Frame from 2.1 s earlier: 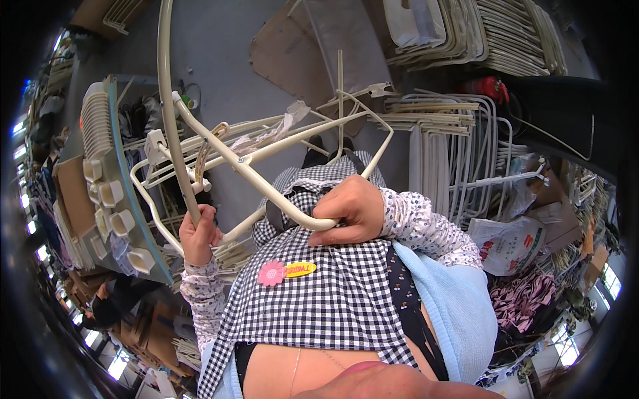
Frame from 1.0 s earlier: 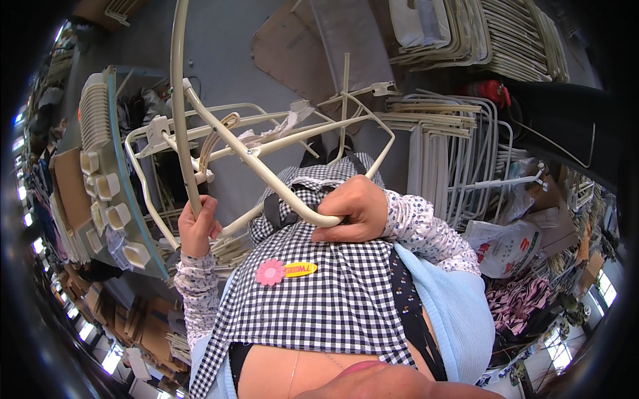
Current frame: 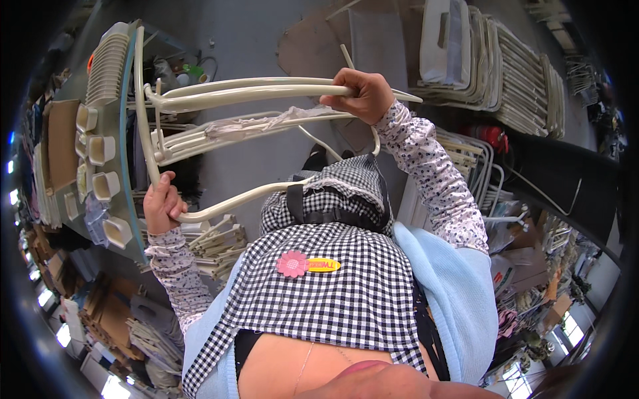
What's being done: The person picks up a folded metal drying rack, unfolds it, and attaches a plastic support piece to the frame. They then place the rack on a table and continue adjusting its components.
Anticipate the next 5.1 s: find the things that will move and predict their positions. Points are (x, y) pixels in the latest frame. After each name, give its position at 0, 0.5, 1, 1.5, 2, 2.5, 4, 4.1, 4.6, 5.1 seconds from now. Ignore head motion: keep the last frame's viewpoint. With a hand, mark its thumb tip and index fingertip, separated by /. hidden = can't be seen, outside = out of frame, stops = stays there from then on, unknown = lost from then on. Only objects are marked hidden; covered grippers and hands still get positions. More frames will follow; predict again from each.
cream folding metal rack: (262, 122) (304, 91) (292, 76) (273, 131) (247, 167) (257, 144) (261, 157) stops
left hand: (159, 175)/(170, 175) (159, 210)/(155, 206) (238, 172)/(234, 168) (253, 216)/(248, 215) (280, 223)/(270, 224) (263, 220)/(255, 218) (288, 229)/(278, 234) (290, 228)/(280, 234) (292, 232)/(282, 237) (291, 233)/(281, 237)
right hand: (320, 103)/(330, 92) (218, 137)/(242, 109) (262, 116)/(251, 99) (327, 51)/(333, 38) (332, 20)/(326, 25) (356, 19)/(350, 21) (346, 24)/(342, 18) (346, 23)/(341, 17) (341, 22)/(336, 17) (337, 21)/(332, 18)

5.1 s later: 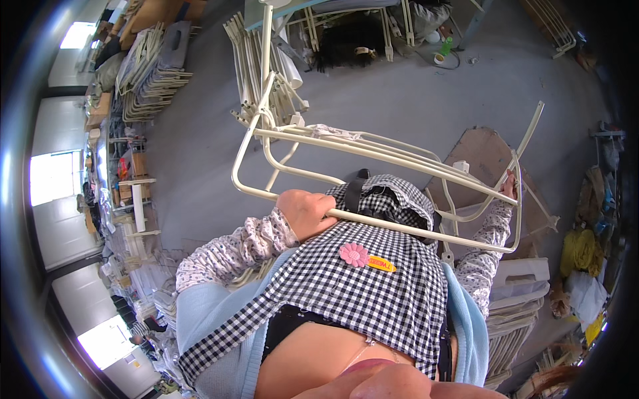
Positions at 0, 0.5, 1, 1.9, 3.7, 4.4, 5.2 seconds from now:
cream folding metal rack: (384, 157) (407, 163) (407, 163) (440, 146) hidden hidden hidden
left hand: (332, 220)/(325, 211) (324, 217)/(321, 207) (330, 217)/(326, 208) (396, 177)/(384, 166) unknown
right hand: (516, 187)/(518, 182) (505, 178)/(506, 173) (496, 187)/(500, 182) (472, 205)/(465, 200) unknown

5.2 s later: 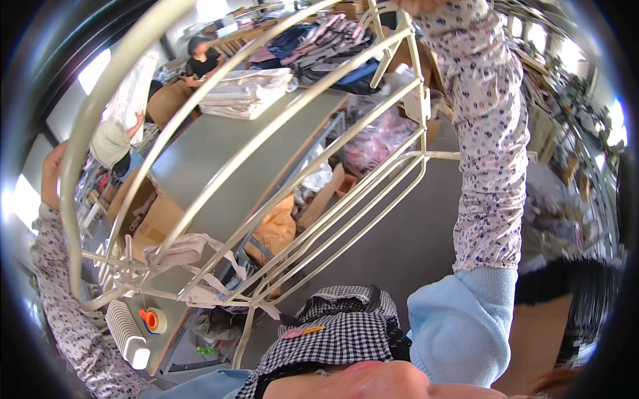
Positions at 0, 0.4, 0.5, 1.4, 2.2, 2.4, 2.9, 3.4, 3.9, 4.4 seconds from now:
cream folding metal rack: (280, 195) (251, 193) (240, 220) (216, 356) (199, 331) (200, 324) (180, 347) (252, 272) (143, 361) (120, 350)
left hand: (69, 137)/(78, 143) (47, 134)/(48, 154) (36, 143)/(40, 163) (35, 275)/(47, 297) (40, 266)/(49, 277) (38, 272)/(48, 283) unknown
right hand: outside outside outside outside/(250, 14) (417, 78)/(407, 69) (393, 118)/(374, 78) (414, 50)/(394, 44) (407, 59)/(392, 61) (165, 318)/(152, 298) (117, 347)/(67, 288)

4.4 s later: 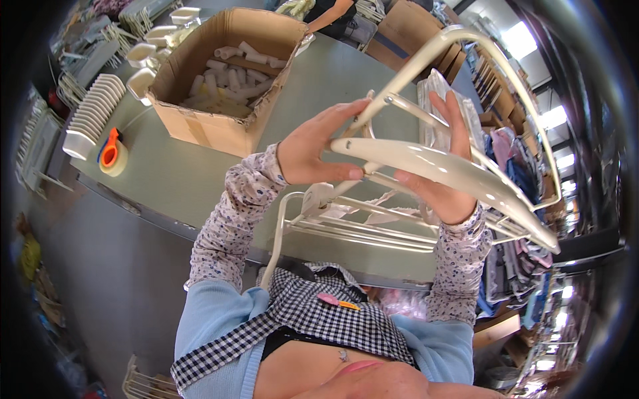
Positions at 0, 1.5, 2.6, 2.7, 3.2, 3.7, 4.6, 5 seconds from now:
cream folding metal rack: (414, 190) (383, 194) (363, 217) (365, 228) (370, 257) (379, 254) (355, 245) (331, 229)
left hand: (356, 178)/(366, 101) (346, 232)/(368, 194) (279, 179)/(317, 203) (273, 178)/(305, 200) (263, 184)/(281, 191) (244, 161)/(249, 175) (229, 194)/(210, 201) (204, 198)/(192, 208)
right hand: (394, 173)/(452, 95) (374, 262)/(468, 181) (294, 202)/(317, 185) (285, 208)/(305, 189) (389, 339)/(381, 329) (418, 325)/(413, 320) (403, 315)/(389, 313) (388, 281)/(388, 287)

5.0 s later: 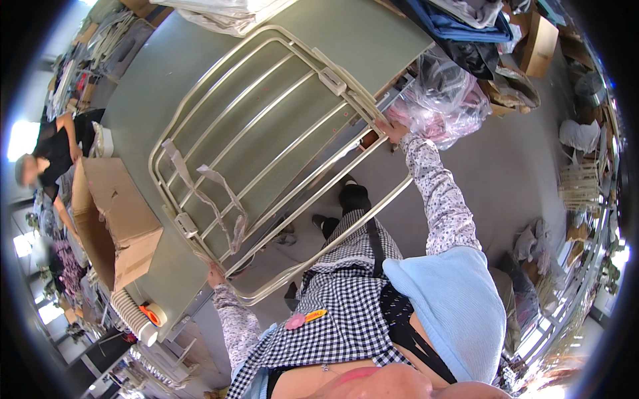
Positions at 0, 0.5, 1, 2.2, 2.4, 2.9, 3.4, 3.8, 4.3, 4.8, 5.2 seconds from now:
cream folding metal rack: (275, 160) (263, 167) (255, 181) (261, 173) (252, 175) (219, 217) (201, 239) (194, 241) (207, 204) (223, 176) (271, 144)
left hand: (208, 261)/(217, 269) (208, 271)/(221, 273) (208, 259)/(219, 262) (225, 265)/(224, 267) (239, 273)/(235, 275) (229, 271)/(244, 267) (221, 264)/(210, 262) (227, 260)/(213, 258) (234, 255)/(222, 253) (286, 238)/(272, 219) (317, 218)/(308, 201)
right hand: (372, 124)/(389, 120) (355, 112)/(374, 112) (375, 83)/(370, 98) (391, 100)/(399, 92) (370, 109)/(376, 94) (267, 274)/(267, 263) (252, 282)/(261, 274) (231, 276)/(243, 271) (243, 275)/(251, 261) (291, 268)/(283, 260) (394, 128)/(394, 124)

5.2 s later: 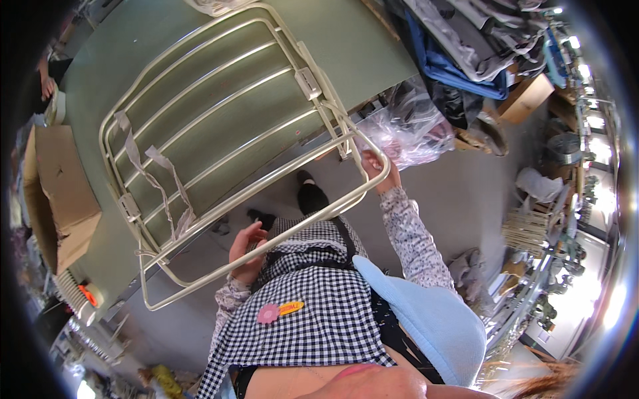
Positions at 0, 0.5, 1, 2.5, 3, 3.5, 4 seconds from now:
cream folding metal rack: (232, 150) (274, 126) (280, 116) (229, 138) (242, 135) (247, 133) (214, 160)
left hand: (264, 242)/(259, 224) (308, 246)/(307, 230) (312, 214)/(304, 213) (327, 236)/(322, 222) (306, 183)/(301, 175) (284, 136)/(286, 145) (269, 193)/(261, 184)
right hand: (361, 164)/(362, 157) (331, 152)/(330, 138) (329, 167)/(323, 166) (322, 173)/(319, 172) (314, 172)/(311, 175) (314, 178)/(308, 173) (331, 163)/(325, 157)

